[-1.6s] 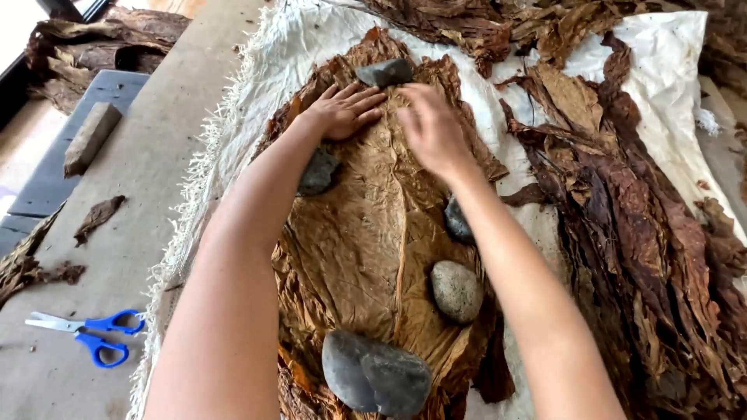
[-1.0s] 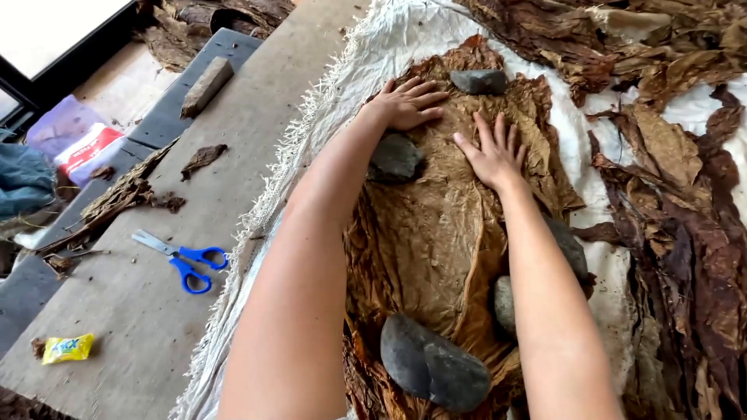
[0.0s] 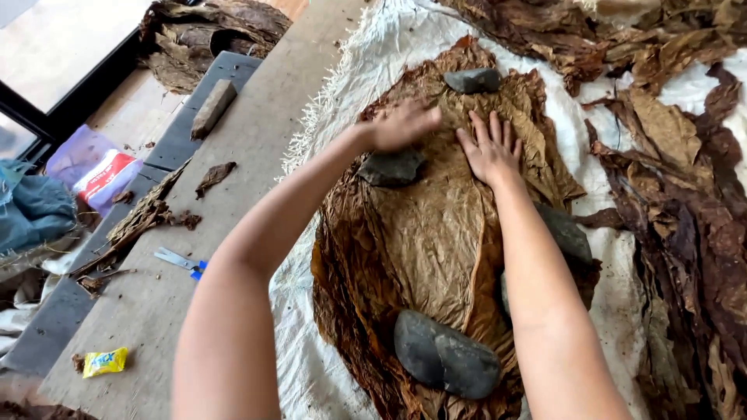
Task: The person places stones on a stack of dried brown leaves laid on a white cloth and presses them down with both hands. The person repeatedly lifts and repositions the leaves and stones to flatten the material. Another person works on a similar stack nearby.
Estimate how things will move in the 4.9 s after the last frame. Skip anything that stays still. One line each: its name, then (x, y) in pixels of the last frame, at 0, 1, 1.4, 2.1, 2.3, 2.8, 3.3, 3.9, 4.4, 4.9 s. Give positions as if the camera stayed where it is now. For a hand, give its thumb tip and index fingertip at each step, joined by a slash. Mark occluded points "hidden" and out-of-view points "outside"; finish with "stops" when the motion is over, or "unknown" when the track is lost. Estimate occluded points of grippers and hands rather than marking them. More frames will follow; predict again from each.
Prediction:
flat angular grey-green stone: (391, 167) (385, 162) (414, 122) (450, 148) (455, 147) (461, 126) (413, 128) stops
large oblong dark grey stone: (446, 354) (446, 354) (446, 354) (446, 354) (446, 354) (446, 354) (446, 354) (435, 345) (527, 308) (414, 280)
left hand: (444, 108)/(435, 104) (370, 117)/(374, 121) (371, 119)/(376, 110) (406, 133)/(391, 131) (412, 122)/(402, 120) (394, 116)/(388, 114) (399, 128)/(384, 118) (392, 203)/(412, 176) (410, 244)/(390, 200) (382, 288)/(382, 253)
right hand: (456, 126)/(472, 111) (384, 187)/(393, 138) (386, 130)/(432, 106) (429, 161)/(462, 135) (431, 161)/(465, 135) (433, 134)/(466, 111) (382, 152)/(417, 124) (414, 384)/(452, 327) (472, 340)/(506, 311) (388, 313)/(424, 269)

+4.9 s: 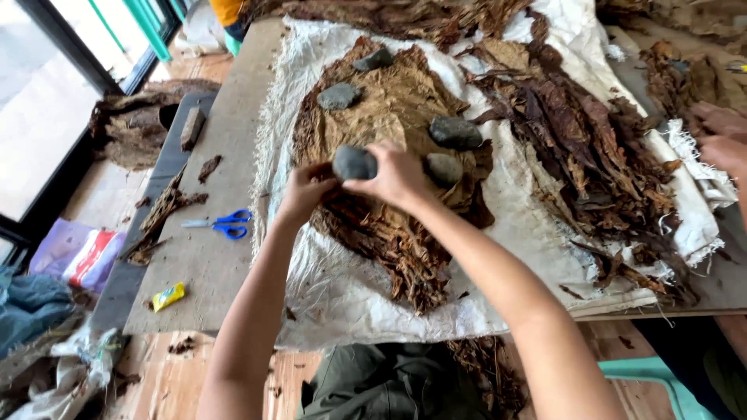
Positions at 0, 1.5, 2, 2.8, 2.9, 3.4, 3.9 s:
mottled dark oval stone: (455, 133) (455, 133) (453, 132) (392, 109) (394, 111) (444, 106) (440, 104)
left hand: (341, 183)/(334, 164) (444, 193)/(458, 167) (453, 153)/(456, 120) (405, 120)/(390, 95) (407, 120)/(391, 97) (448, 118)/(445, 93) (447, 87)/(424, 83)
right hand: (347, 188)/(362, 156) (449, 199)/(446, 206) (471, 149)/(463, 144) (432, 79)/(434, 80) (435, 79)/(437, 80) (439, 85)/(448, 88) (456, 71)/(452, 88)

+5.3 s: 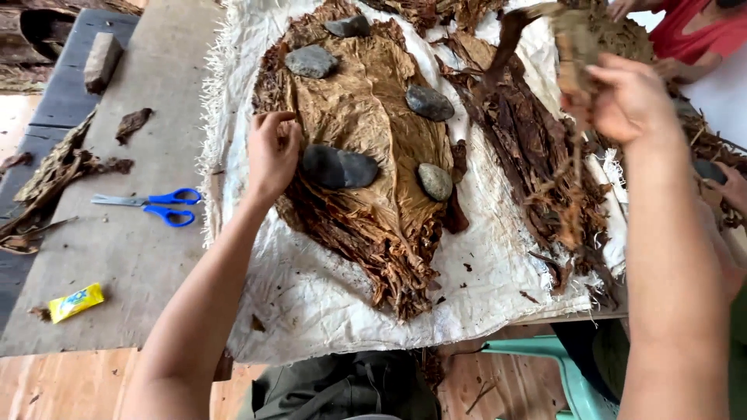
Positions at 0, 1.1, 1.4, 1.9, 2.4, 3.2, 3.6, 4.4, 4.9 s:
crumpled olive-brown dried leaf: (580, 64) (356, 108) (339, 104) (351, 109) (388, 106) (393, 90) (392, 102) (410, 105) (407, 115)
left hand: (297, 126)/(295, 117) (297, 124)/(299, 116) (336, 86)/(336, 77) (353, 117)/(327, 90) (385, 108)/(374, 82) (381, 87)/(367, 85) (401, 104)/(386, 78) (377, 78)/(379, 73) (360, 46)/(392, 93)
right hand: (592, 68)/(574, 54) (383, 136)/(384, 116) (354, 133)/(359, 118) (410, 95)/(408, 82) (400, 96)/(402, 98) (433, 76)/(426, 72) (409, 83)/(391, 86) (458, 80)/(464, 62) (432, 74)/(435, 68)

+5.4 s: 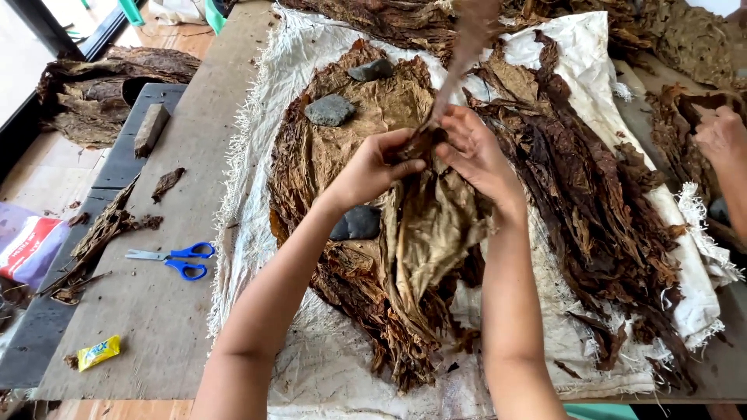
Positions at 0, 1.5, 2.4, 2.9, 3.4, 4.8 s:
crumpled olive-brown dried leaf: (432, 204) (412, 171) (392, 168) (429, 167) (431, 171) (439, 156)
left hand: (432, 167)/(435, 133) (363, 99)/(375, 115) (386, 110)/(389, 114) (420, 136)/(418, 142) (433, 158)/(405, 106) (413, 156)/(413, 146)
right hand: (430, 147)/(436, 115) (454, 109)/(451, 110) (428, 139)/(431, 109) (494, 101)/(492, 138) (500, 105)/(483, 114) (496, 134)/(484, 71)

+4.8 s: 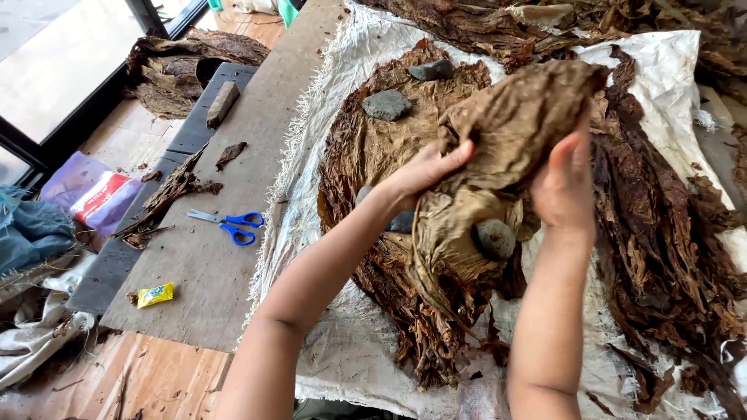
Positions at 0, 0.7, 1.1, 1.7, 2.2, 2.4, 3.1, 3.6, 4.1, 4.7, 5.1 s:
crumpled olive-brown dried leaf: (496, 157) (485, 153) (389, 114) (424, 78) (467, 136) (462, 136) (490, 112) (461, 101) (455, 126) (454, 118) (445, 122)
left hand: (470, 154)/(468, 148) (457, 117)/(455, 108) (363, 97)/(374, 89) (398, 2)/(387, 31) (449, 141)/(434, 142) (460, 189)/(430, 151) (454, 168)/(479, 134) (447, 176)/(452, 147) (420, 151)/(416, 129) (434, 152)/(422, 114) (428, 145)/(417, 106)
right hand: (564, 139)/(560, 76) (548, 120)/(550, 109) (386, 240)/(418, 142) (417, 200)/(427, 198) (445, 155)/(447, 170) (440, 159)/(443, 168) (490, 104)/(509, 89) (453, 144)/(456, 155) (476, 148)/(471, 151) (454, 144)/(455, 148) (438, 185)/(440, 181)

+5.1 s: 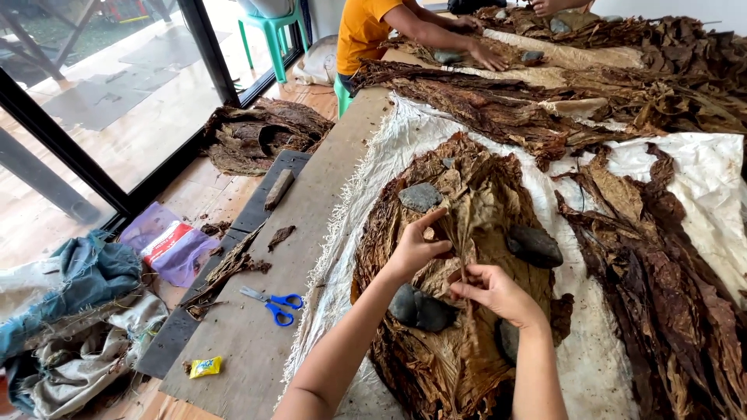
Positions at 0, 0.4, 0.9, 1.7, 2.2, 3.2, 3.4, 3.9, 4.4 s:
crumpled olive-brown dried leaf: (467, 228) (484, 224) (476, 231) (461, 230) (487, 235) (494, 190) (485, 208) (479, 236) (464, 253)
left hand: (450, 247)/(443, 208) (486, 274)/(472, 222) (473, 262)/(477, 243) (434, 229)/(438, 230) (474, 255)/(468, 265) (464, 243)/(458, 217) (461, 262)/(454, 231) (460, 266)/(445, 245) (464, 274)/(444, 240)
right hand: (458, 287)/(461, 282) (479, 244)/(477, 242) (480, 256)/(466, 265) (500, 289)/(512, 275) (478, 247)/(473, 254) (500, 221)/(496, 209) (485, 249)/(487, 238) (476, 284)/(485, 259) (416, 332)/(439, 291)

